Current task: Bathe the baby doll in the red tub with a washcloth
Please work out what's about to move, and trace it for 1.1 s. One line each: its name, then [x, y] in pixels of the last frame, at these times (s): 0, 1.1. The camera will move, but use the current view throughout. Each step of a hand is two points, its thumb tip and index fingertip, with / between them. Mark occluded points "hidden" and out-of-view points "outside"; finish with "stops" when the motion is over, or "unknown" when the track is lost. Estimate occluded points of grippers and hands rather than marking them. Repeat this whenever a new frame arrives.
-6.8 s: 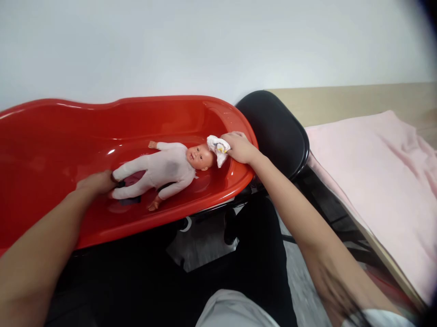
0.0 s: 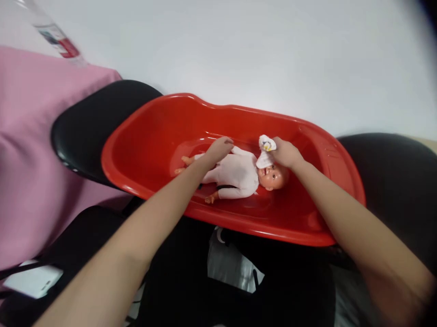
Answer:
left hand: [231, 147]/[234, 146] [230, 157]/[240, 151]

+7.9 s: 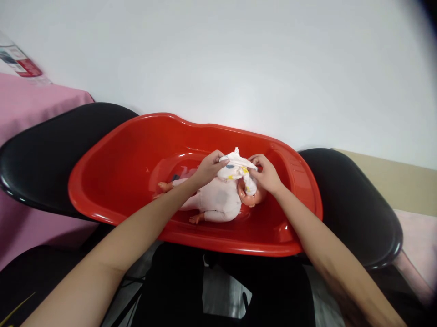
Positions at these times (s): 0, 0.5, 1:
white patterned washcloth: [237, 167] [233, 164] [217, 227]
left hand: [230, 161]/[222, 164] [226, 152]/[219, 156] [188, 219]/[185, 218]
right hand: [248, 170]/[251, 167] [250, 161]/[246, 165] [236, 245]/[232, 253]

